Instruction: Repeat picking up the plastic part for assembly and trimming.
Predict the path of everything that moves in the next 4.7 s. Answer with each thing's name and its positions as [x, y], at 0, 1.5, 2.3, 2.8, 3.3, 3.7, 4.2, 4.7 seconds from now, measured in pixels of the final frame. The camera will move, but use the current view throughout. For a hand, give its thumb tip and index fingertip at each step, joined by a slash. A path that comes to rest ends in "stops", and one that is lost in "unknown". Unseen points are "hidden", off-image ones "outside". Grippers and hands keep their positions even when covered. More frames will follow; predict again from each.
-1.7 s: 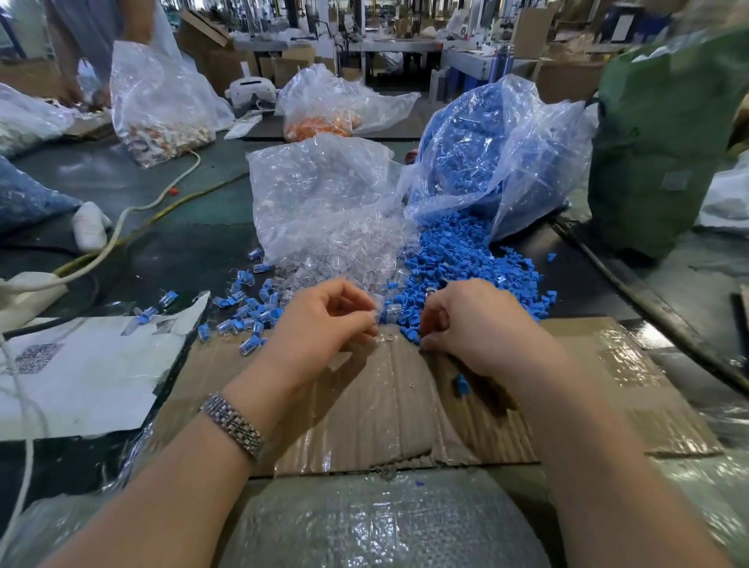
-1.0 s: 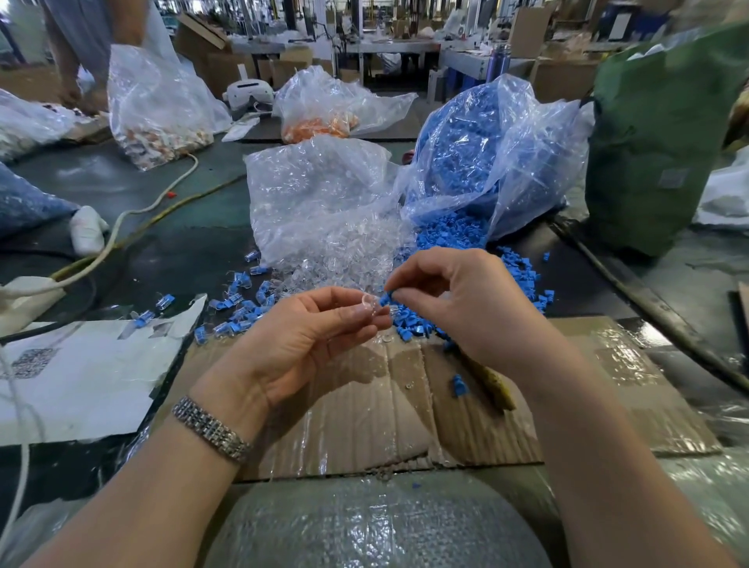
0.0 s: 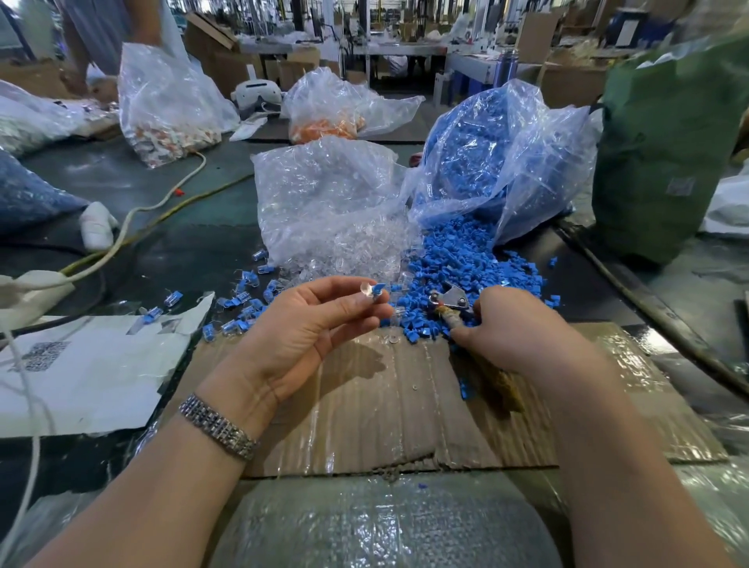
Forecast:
yellow-handled cutting pliers: [459, 326] [411, 310] [403, 304] [451, 289] [443, 313] [476, 372] stops
clear plastic housing: [367, 290] [353, 276] [350, 275] hidden hidden hidden hidden hidden
blue plastic clip: [378, 289] [359, 267] [358, 277] hidden hidden hidden hidden hidden
clear plastic housing: hidden hidden hidden hidden hidden [351, 312] [368, 312] [374, 299]
blue plastic clip: hidden hidden hidden [429, 365] [429, 365] [430, 367] [410, 331] [387, 290]
left hand: [367, 300]/[377, 288] [348, 284]/[355, 267] [351, 289]/[359, 274] [288, 304]/[300, 298] [369, 326]/[370, 325] [350, 309]/[358, 300] [370, 326]/[364, 309] [365, 313]/[368, 295]
right hand: [452, 325]/[487, 334] [403, 335]/[397, 348] [374, 310]/[390, 351] [436, 302]/[464, 312] [427, 325]/[463, 310] [415, 356]/[442, 348] [405, 333]/[419, 329] [399, 290]/[400, 292]

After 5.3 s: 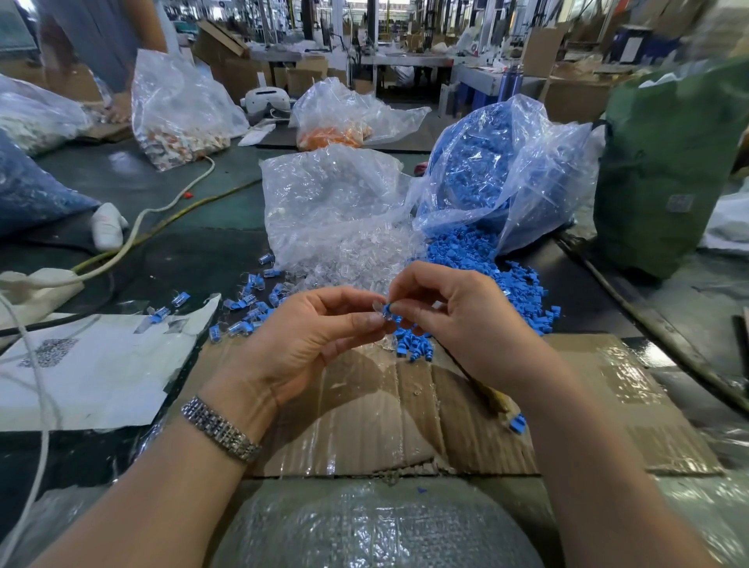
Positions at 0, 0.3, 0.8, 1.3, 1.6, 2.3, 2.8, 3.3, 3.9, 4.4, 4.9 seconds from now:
yellow-handled cutting pliers: [482, 384] [458, 351] [458, 290] [414, 318] [409, 316] [457, 289] [449, 321] [453, 341] [478, 382] stops
clear plastic housing: [379, 308] [370, 299] [360, 289] [362, 289] [364, 291] hidden hidden hidden hidden hidden hidden
blue plastic clip: [389, 312] [382, 300] [367, 283] [367, 282] [369, 285] hidden hidden hidden hidden hidden hidden
clear plastic housing: hidden hidden hidden hidden hidden hidden [380, 338] [373, 326] [381, 313] [380, 310] [377, 303]
left hand: [379, 326]/[386, 304] [371, 316]/[379, 298] [357, 300]/[361, 285] [361, 297]/[362, 279] [365, 298]/[366, 281] [282, 300]/[289, 298] [401, 343]/[402, 329] [371, 331]/[373, 324] [373, 325]/[374, 309] [377, 322]/[376, 304] [376, 327]/[382, 306]
right hand: [391, 309]/[392, 309] [421, 330]/[463, 308] [454, 306]/[472, 321] [394, 335]/[397, 354] [382, 324]/[400, 361] [437, 301]/[461, 312] [431, 332]/[466, 312] [425, 326]/[444, 317] [424, 327]/[424, 323] [396, 301]/[395, 300] [392, 306]/[392, 307]

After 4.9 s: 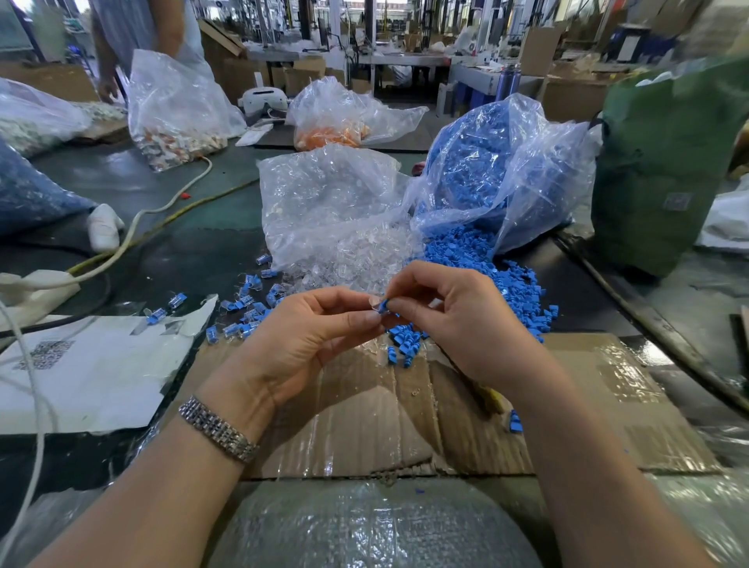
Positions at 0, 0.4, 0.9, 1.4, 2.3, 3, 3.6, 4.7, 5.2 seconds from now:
yellow-handled cutting pliers: [480, 388] [480, 388] [448, 308] [414, 318] [438, 294] [441, 326] hidden [491, 397] [455, 346]
clear plastic housing: [374, 303] [371, 301] [354, 289] [357, 288] hidden hidden hidden hidden hidden
blue plastic clip: [383, 306] [382, 301] [361, 284] [362, 281] hidden hidden hidden hidden hidden
clear plastic housing: hidden hidden hidden hidden hidden [379, 343] [369, 326] [374, 304] [370, 302]
left hand: [374, 328]/[379, 307] [370, 321]/[375, 303] [354, 301]/[357, 285] [357, 296]/[361, 275] [292, 295]/[300, 291] [378, 337]/[374, 335] [365, 325]/[358, 326] [372, 323]/[379, 304] [368, 316]/[376, 299]
right hand: [390, 306]/[389, 307] [398, 296]/[408, 288] [444, 326]/[464, 340] [397, 344]/[399, 356] [412, 300]/[452, 328] [421, 342]/[461, 320] [413, 343]/[409, 340] [389, 306]/[388, 307] [431, 353]/[475, 343]

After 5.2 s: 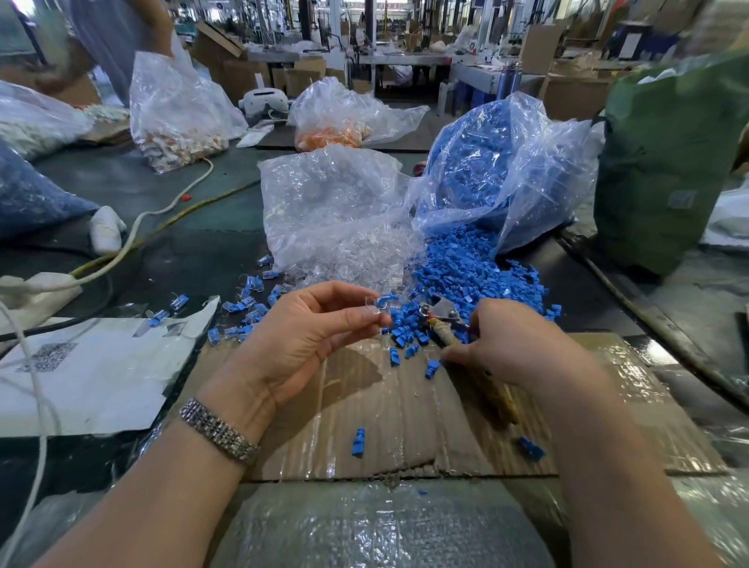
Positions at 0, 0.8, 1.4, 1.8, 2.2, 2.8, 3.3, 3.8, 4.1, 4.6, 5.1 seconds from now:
yellow-handled cutting pliers: [459, 347] [415, 322] [407, 318] [455, 295] [450, 325] [481, 384] [481, 384] [481, 384] [481, 384] [481, 384] [454, 315]
clear plastic housing: [372, 303] [363, 290] [361, 292] hidden hidden hidden hidden hidden hidden hidden hidden
blue plastic clip: [383, 301] [368, 283] [365, 288] hidden hidden hidden hidden hidden hidden hidden hidden
clear plastic housing: hidden hidden hidden hidden hidden [373, 339] [368, 312] [385, 313] [378, 299] [375, 302] [367, 297]
blue plastic clip: hidden hidden hidden hidden hidden [430, 363] [412, 333] [392, 301] [387, 303] [388, 301] [373, 292]
left hand: [370, 317]/[378, 300] [360, 299]/[365, 279] [364, 300]/[365, 283] [277, 305]/[288, 312] [375, 330]/[387, 301] [375, 334]/[375, 337] [360, 329]/[374, 309] [379, 323]/[380, 303] [377, 316]/[386, 298] [374, 315]/[385, 299] [364, 306]/[374, 289]
right hand: [434, 354]/[479, 344] [393, 342]/[400, 366] [378, 320]/[394, 366] [428, 302]/[467, 326] [432, 335]/[470, 324] [429, 362]/[426, 348] [412, 316]/[407, 316] [399, 300]/[396, 299] [397, 302]/[393, 305] [404, 294]/[408, 292] [447, 331]/[475, 347]

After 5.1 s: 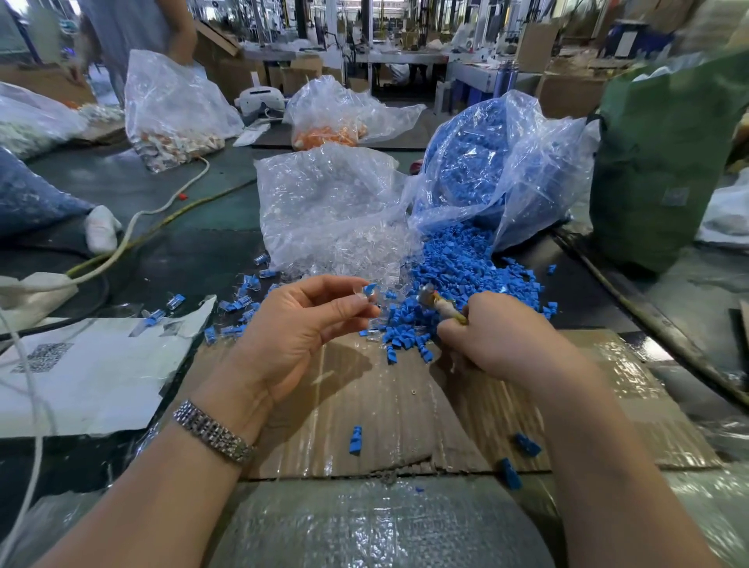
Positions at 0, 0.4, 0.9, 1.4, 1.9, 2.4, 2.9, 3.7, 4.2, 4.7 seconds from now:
yellow-handled cutting pliers: [449, 312] [418, 316] [407, 312] [422, 295] [446, 317] [444, 325] [481, 391] [481, 391] [481, 391] [448, 336]
blue plastic clip: [369, 289] [358, 275] [364, 282] hidden hidden hidden hidden hidden hidden hidden
clear plastic housing: hidden hidden hidden hidden hidden [380, 350] [378, 335] [375, 312] [378, 317] [370, 306]
left hand: [360, 303]/[370, 286] [351, 294]/[356, 275] [363, 297]/[368, 281] [321, 286]/[321, 274] [371, 323]/[385, 298] [377, 355]/[383, 345] [377, 347]/[384, 319] [380, 333]/[382, 314] [381, 334]/[385, 314] [373, 323]/[378, 306]
right hand: [443, 328]/[471, 343] [398, 340]/[401, 359] [379, 322]/[396, 362] [400, 296]/[411, 334] [431, 330]/[461, 314] [420, 338]/[463, 317] [415, 340]/[425, 336] [395, 313]/[388, 309] [394, 318]/[386, 307] [424, 346]/[469, 323]

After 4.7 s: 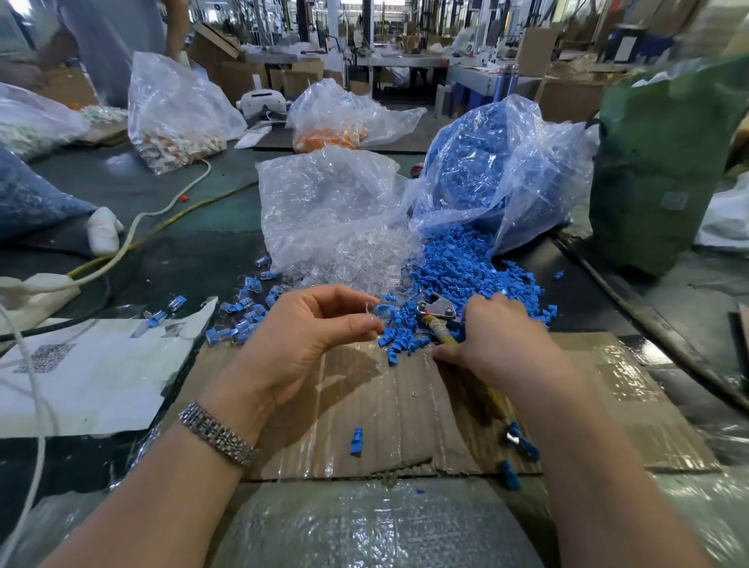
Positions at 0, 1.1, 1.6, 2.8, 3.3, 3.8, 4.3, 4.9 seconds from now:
yellow-handled cutting pliers: [448, 338] [405, 316] [441, 295] [498, 403] stops
clear plastic housing: [371, 309] [358, 294] hidden hidden hidden hidden hidden hidden
blue plastic clip: [382, 309] [363, 287] hidden hidden hidden hidden hidden hidden
clear plastic housing: hidden hidden hidden [370, 347] [375, 322] [374, 313] [377, 311] [373, 306]
blue plastic clip: hidden hidden hidden hidden hidden [396, 296] [386, 309] [383, 309]
left hand: [374, 326]/[379, 308] [362, 301]/[363, 285] [284, 294]/[293, 291] [380, 352]/[379, 338] [369, 321]/[372, 315] [367, 317]/[375, 300] [368, 318]/[385, 306] [371, 324]/[386, 306]
right hand: [424, 349]/[469, 326] [378, 327]/[392, 364] [411, 298]/[437, 329] [407, 363]/[425, 352] [422, 332]/[425, 329] [401, 301]/[402, 293] [397, 307]/[387, 299] [388, 312]/[388, 304]

